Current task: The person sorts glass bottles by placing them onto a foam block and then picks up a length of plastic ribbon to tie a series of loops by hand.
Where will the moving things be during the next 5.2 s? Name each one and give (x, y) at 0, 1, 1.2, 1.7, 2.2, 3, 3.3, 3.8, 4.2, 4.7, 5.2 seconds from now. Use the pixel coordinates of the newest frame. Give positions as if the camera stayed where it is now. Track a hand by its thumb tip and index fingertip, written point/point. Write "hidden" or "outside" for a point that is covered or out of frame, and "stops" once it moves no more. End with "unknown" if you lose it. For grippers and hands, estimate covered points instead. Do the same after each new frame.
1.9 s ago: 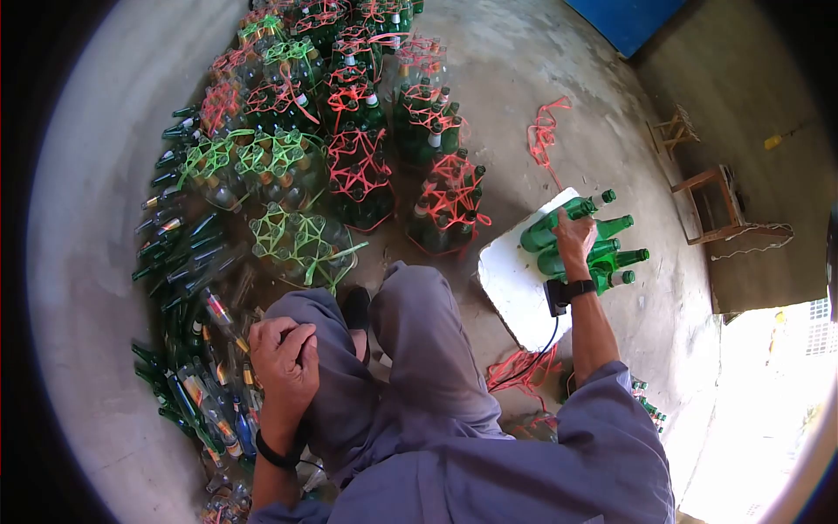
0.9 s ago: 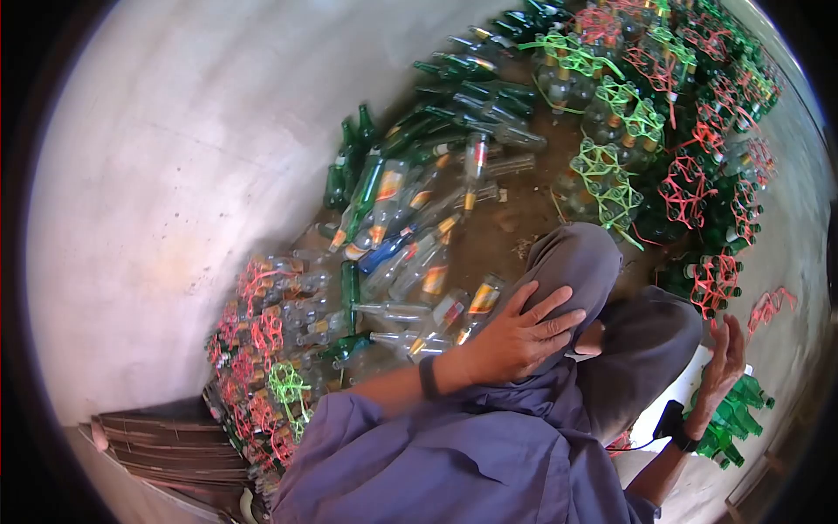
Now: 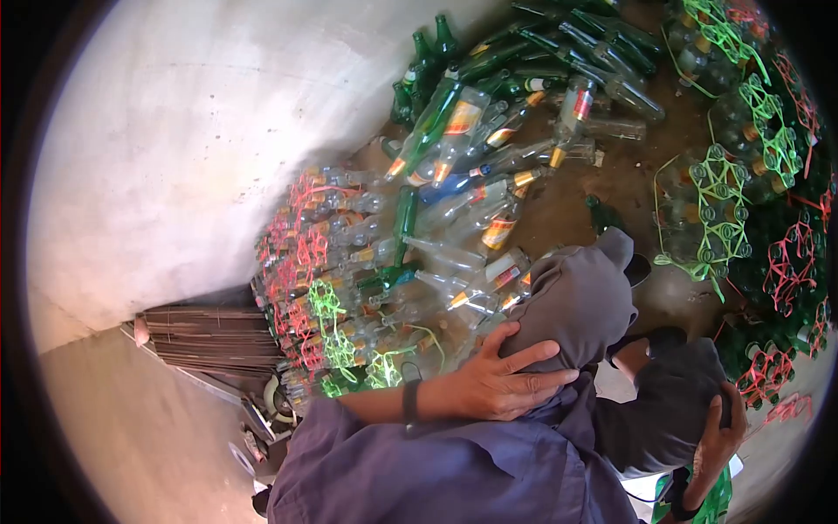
dark green glass bottle: (602, 216) (602, 216) (602, 216) (585, 201) (576, 194) (589, 203) (616, 218) (676, 208) (741, 436) (697, 486) (703, 485)
left hand: (538, 392)/(554, 386) (494, 379)/(510, 373) (483, 306)/(494, 288) (552, 173)/(538, 151) (544, 166)/(540, 164) (574, 185)/(575, 174) (609, 203)/(610, 195) (687, 196)/(698, 181) unknown
right hand: (719, 401)/(727, 387) (724, 360)/(732, 353) (727, 377)/(734, 370) (722, 426)/(731, 418) (725, 422)/(738, 415) (722, 413)/(736, 404) (720, 415)/(734, 407) (716, 410)/(729, 399) unknown

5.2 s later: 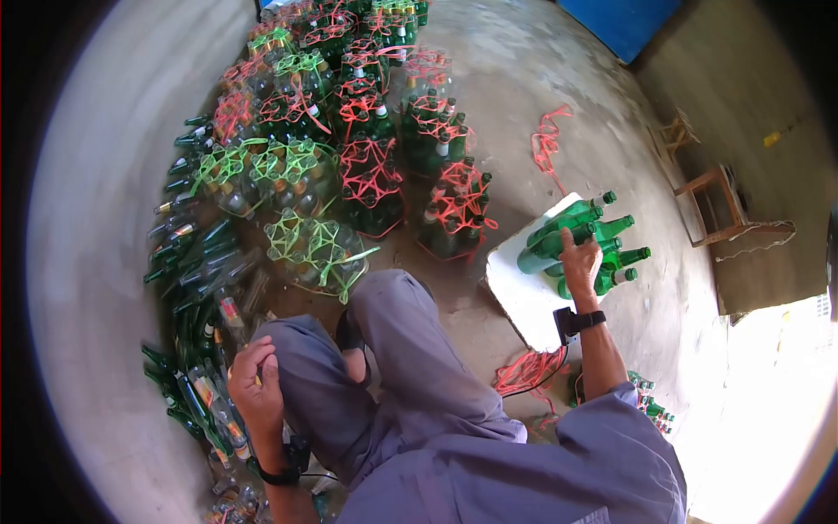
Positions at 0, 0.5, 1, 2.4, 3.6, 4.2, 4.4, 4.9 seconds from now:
green glass bottle with label: (309, 517) (309, 517) (309, 517) (302, 510) outside outside (247, 515) (157, 402)
left hand: (272, 357)/(270, 348) (277, 357)/(277, 349) (267, 397)/(257, 384) (296, 520)/(295, 519) outside outside (243, 521)/(234, 521) (195, 418)/(161, 405)
right hand: (562, 231)/(572, 240) (555, 233)/(564, 240) (556, 256)/(568, 249) (359, 280)/(366, 245) (350, 283)/(356, 249) (358, 281)/(363, 250) (351, 279)/(354, 251) (216, 395)/(178, 362)

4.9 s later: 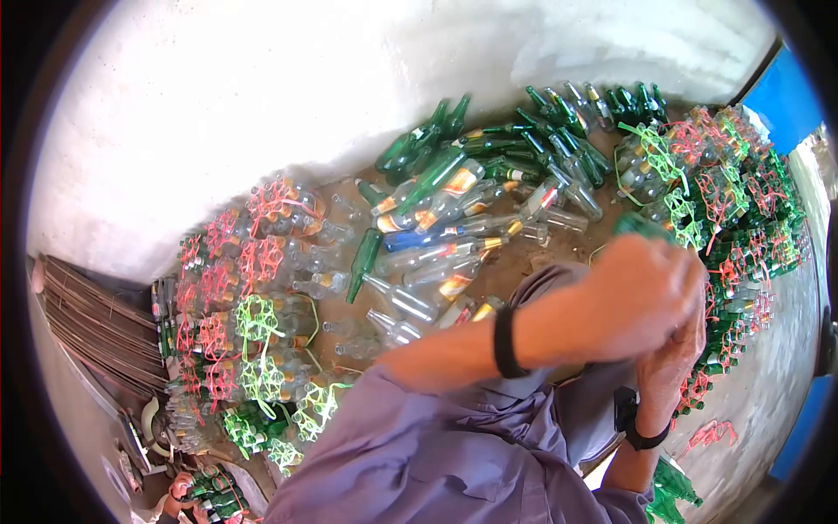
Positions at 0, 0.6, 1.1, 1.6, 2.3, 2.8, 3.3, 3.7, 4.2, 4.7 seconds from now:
green glass bottle with label: (642, 232) (705, 420) (632, 478) (637, 493) stops
left hand: (667, 307)/(680, 268) (648, 332)/(652, 321) (635, 333)/(642, 324) (636, 335)/(642, 326) (637, 336)/(643, 326) (616, 334)/(621, 328) (392, 282)/(395, 280) (351, 285)/(344, 285) (359, 311)/(358, 292) (355, 303)/(354, 297)
right hand: (653, 306)/(683, 268) (709, 423)/(719, 425) (649, 485)/(649, 488) (655, 504)/(647, 509) (649, 502)/(647, 511) (619, 456)/(618, 453) unknown

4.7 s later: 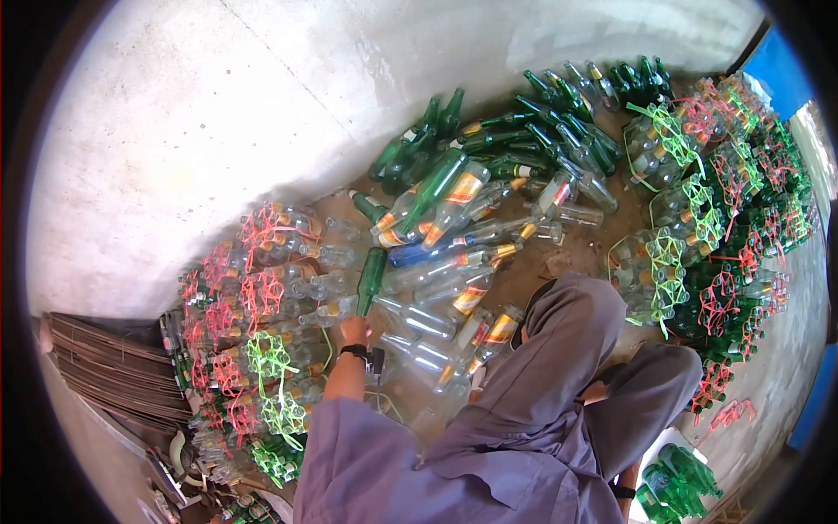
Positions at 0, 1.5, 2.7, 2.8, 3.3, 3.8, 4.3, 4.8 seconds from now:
green glass bottle: (371, 278) (397, 295) (685, 446) (670, 452) (645, 482) (636, 511) (648, 508) (643, 507)
left hand: (366, 324)/(364, 319) (379, 277)/(368, 272) (707, 438)/(722, 424) (697, 408)/(704, 396) (652, 338)/(663, 327) (665, 345)/(675, 336) stops
right hand: (635, 414)/(632, 413) (641, 429)/(633, 428) (693, 445)/(701, 444) (682, 453)/(689, 454) (656, 482)/(656, 487) (651, 517)/(642, 521) (661, 517)/(651, 519) (654, 514)/(647, 519)

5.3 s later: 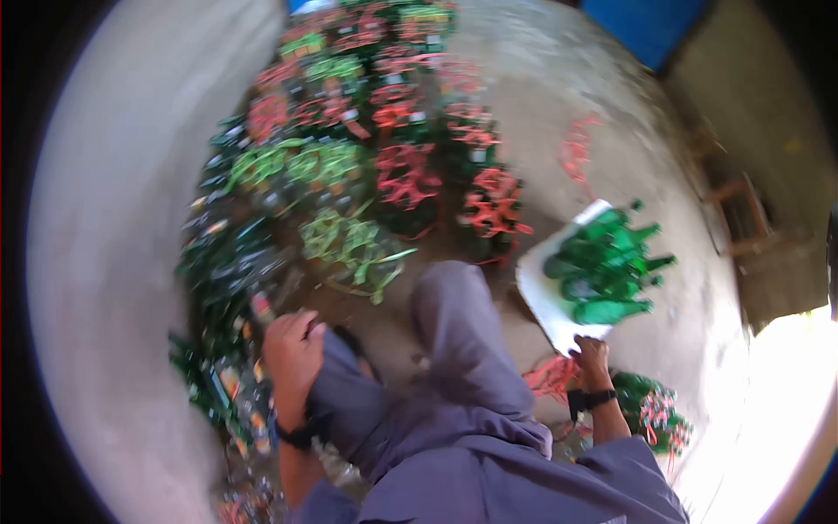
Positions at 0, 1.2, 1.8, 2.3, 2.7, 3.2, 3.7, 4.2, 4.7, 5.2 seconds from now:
green glass bottle: (220, 398) (220, 398) (208, 399) (198, 394) (191, 383) (276, 273) (418, 314) (510, 335) (514, 335) (520, 336)
left hand: (319, 329)/(312, 317) (243, 429)/(244, 429) (205, 418)/(209, 419) (172, 404)/(170, 403) (161, 388)/(159, 385) (237, 279)/(230, 263) (485, 288)/(493, 268) (444, 297)/(446, 277) (319, 303)/(316, 288) (301, 297)/(303, 297)
right hand: (575, 338)/(577, 338) (520, 357)/(525, 360) (510, 365)/(511, 366) (511, 357)/(513, 359) (500, 356)/(506, 358) (480, 293)/(478, 288) (481, 290)/(485, 262) (512, 329)/(520, 323) (522, 339)/(528, 332) (525, 338)/(531, 334)

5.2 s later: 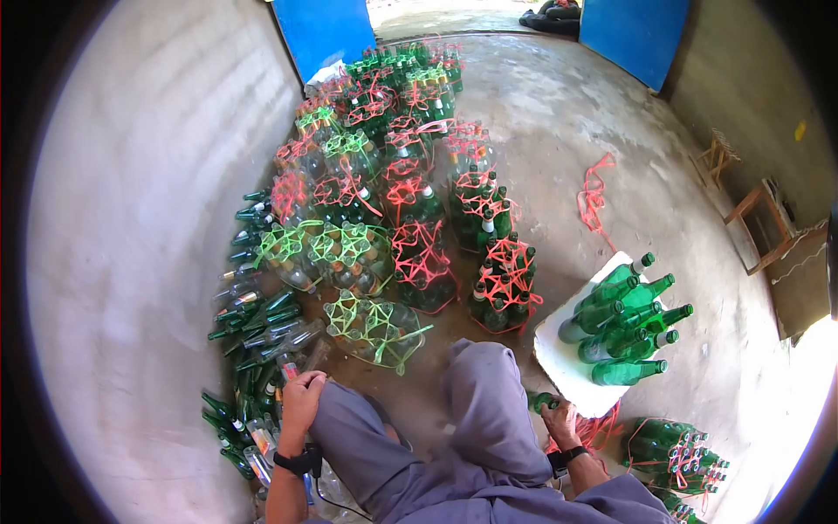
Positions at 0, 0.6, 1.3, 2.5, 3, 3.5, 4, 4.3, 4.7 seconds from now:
green glass bottle: (541, 401) (549, 406) (563, 441) (596, 475) (596, 478) (600, 477) (591, 477) stops
left hand: (320, 378)/(322, 377) (321, 378)/(325, 380) (338, 355)/(342, 360) (423, 345)/(422, 346) (422, 343)/(422, 345) (416, 336)/(417, 340) (418, 330)/(419, 336) (415, 330)/(416, 338) (420, 325)/(420, 335)
right hand: (543, 405)/(550, 399) (546, 411)/(554, 403) (572, 446)/(579, 440) (603, 483)/(608, 482) (614, 478)/(620, 477) (617, 480)/(630, 479) (565, 442)/(572, 433) (563, 428)/(568, 421) (562, 428)/(562, 427)

